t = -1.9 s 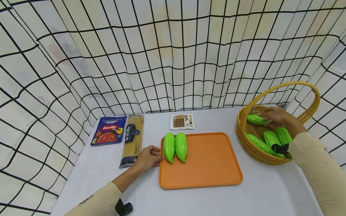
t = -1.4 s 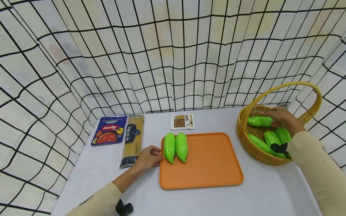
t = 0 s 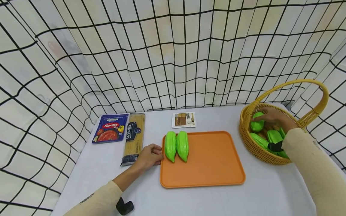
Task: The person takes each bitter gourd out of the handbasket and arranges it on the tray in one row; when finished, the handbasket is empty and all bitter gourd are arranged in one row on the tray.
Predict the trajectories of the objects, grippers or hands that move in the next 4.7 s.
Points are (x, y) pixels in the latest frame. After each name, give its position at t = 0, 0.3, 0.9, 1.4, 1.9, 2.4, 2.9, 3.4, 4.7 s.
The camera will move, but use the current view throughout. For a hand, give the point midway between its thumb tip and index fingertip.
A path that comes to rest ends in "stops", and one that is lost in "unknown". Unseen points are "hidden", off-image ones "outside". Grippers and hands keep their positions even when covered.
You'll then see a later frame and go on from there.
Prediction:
green bitter gourd: (258, 122) (259, 121) (261, 119) (265, 120) (268, 125) (266, 133) (261, 139) (250, 145) (215, 145)
right hand: (248, 116) (248, 115) (249, 111) (253, 112) (256, 116) (256, 122) (250, 129) (239, 135) (205, 137)

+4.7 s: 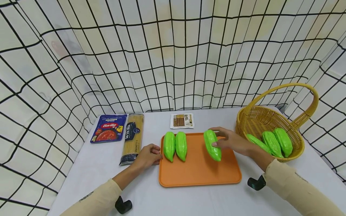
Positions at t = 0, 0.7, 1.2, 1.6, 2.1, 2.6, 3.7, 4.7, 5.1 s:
green bitter gourd: (212, 145) (204, 144) (198, 144) (194, 144) stops
right hand: (203, 137) (195, 136) (188, 137) (185, 136) (184, 135) (185, 135) (185, 136) (193, 134) (206, 135)

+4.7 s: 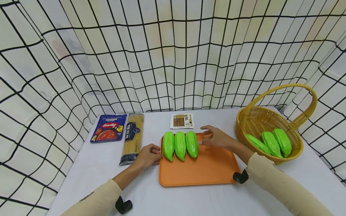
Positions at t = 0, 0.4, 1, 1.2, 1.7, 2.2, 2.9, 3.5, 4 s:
right hand: (193, 134) (206, 135) (235, 137) (244, 133) (247, 124) (241, 126) (239, 133) (238, 135) (239, 132)

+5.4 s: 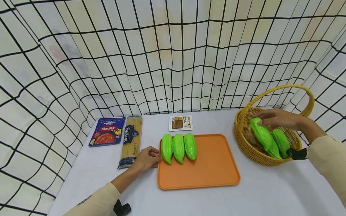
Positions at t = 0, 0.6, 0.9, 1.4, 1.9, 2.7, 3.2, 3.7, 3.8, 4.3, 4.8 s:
green bitter gourd: (262, 133) (265, 139) (261, 144) (255, 148) (246, 152) (231, 153) (221, 152) (216, 151) (215, 151) (210, 150) (206, 147)
right hand: (248, 120) (249, 124) (246, 129) (240, 134) (231, 138) (217, 138) (208, 138) (203, 138) (202, 137) (197, 136) (194, 135)

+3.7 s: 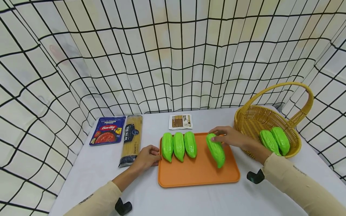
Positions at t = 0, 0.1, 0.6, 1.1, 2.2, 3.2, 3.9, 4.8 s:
green bitter gourd: (216, 149) (215, 149) (210, 148) (206, 146) (201, 144) stops
right hand: (203, 136) (202, 136) (197, 135) (194, 133) (193, 134) (192, 134) (199, 131) (228, 132)

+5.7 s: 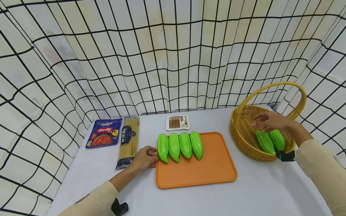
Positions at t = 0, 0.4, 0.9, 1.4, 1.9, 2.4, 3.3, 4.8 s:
green bitter gourd: (265, 142) (265, 141) (261, 141) (261, 141) (261, 141) (261, 141) (257, 138) (255, 134)
right hand: (243, 122) (244, 122) (238, 126) (240, 130) (244, 135) (244, 135) (240, 130) (239, 123)

